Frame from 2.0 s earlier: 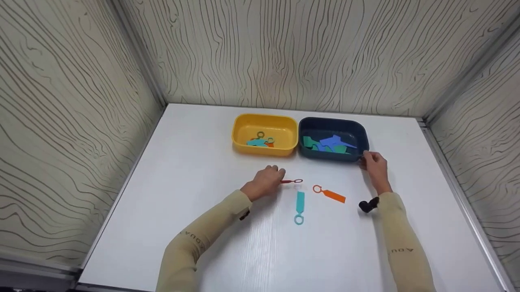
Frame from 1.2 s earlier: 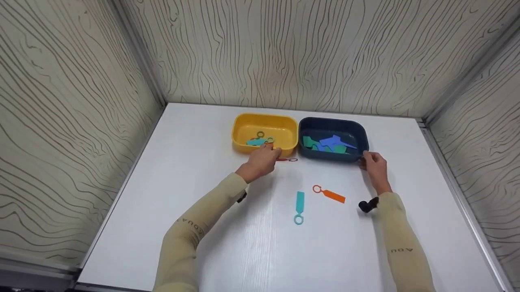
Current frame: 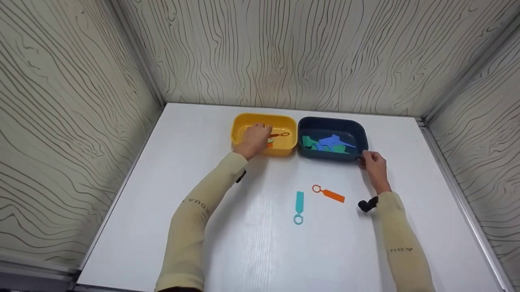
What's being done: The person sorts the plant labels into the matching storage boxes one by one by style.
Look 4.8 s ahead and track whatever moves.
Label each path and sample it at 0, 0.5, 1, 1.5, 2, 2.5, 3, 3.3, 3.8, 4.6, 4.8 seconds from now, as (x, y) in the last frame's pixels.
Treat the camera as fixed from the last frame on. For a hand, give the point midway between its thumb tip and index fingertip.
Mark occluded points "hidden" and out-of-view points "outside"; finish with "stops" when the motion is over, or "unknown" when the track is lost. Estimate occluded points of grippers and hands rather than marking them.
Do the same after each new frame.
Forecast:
red ring-top plant label: (274, 135) (269, 145) stops
teal ring-top plant label: (299, 207) (299, 207) (299, 207) (299, 207) (299, 207) (299, 207) (299, 210) (301, 210) (302, 209) (295, 196) (292, 189)
left hand: (275, 142) (272, 139) (276, 145) (296, 164) (305, 186) (307, 204) (308, 216) (307, 213) (306, 210) (299, 200) (295, 195)

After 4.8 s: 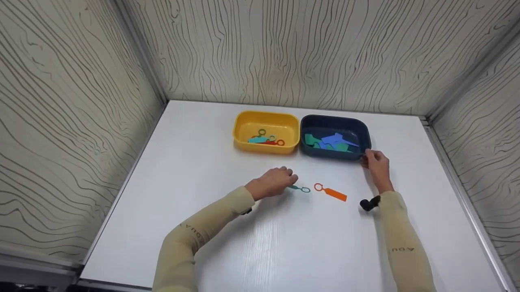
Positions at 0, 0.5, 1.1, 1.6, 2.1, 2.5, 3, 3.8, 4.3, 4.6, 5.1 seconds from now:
teal ring-top plant label: (294, 187) (290, 165) (283, 142) (281, 133) (278, 131) (271, 142) stops
left hand: (297, 193) (292, 171) (284, 147) (283, 140) (280, 137) (278, 131) (286, 140) (313, 166) (326, 184) (330, 192) (335, 198)

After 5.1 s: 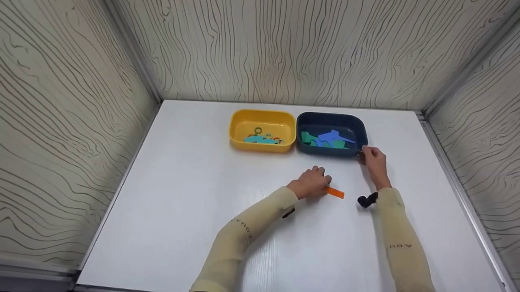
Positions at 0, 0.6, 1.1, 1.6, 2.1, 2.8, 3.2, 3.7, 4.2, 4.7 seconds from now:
orange ring-top plant label: (330, 191) (330, 192) (330, 192) (330, 192) (329, 190) (311, 170) (297, 150) (282, 134) (275, 124) (274, 141)
left hand: (333, 195) (334, 195) (335, 193) (335, 194) (334, 195) (314, 176) (302, 156) (287, 141) (279, 130) (279, 125)

